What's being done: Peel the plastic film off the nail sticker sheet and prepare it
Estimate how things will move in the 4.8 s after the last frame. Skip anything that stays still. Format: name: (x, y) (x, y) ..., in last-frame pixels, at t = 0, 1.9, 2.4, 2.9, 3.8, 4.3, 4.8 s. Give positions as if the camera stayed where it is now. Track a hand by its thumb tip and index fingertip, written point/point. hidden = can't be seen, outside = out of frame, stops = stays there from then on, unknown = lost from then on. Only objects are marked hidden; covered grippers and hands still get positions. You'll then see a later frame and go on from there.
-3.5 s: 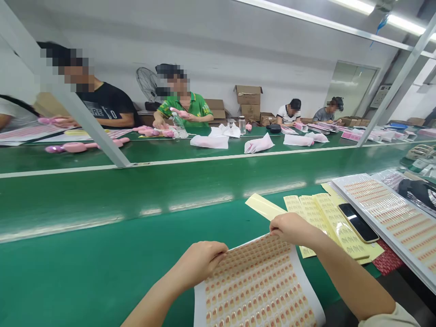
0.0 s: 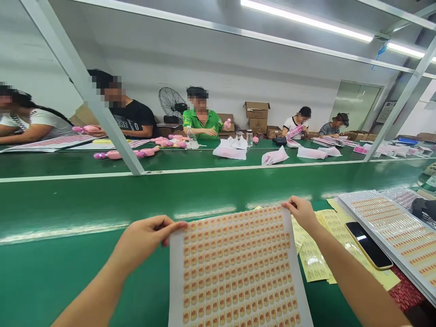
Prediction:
white sheet of orange nail stickers with clear film: (238, 280) (234, 265) stops
right hand: (282, 201)/(288, 210) (298, 264)/(290, 253) (301, 282)/(300, 260) (295, 277)/(298, 268) (303, 252)/(300, 258) (302, 258)/(299, 256) (297, 257)/(296, 258)

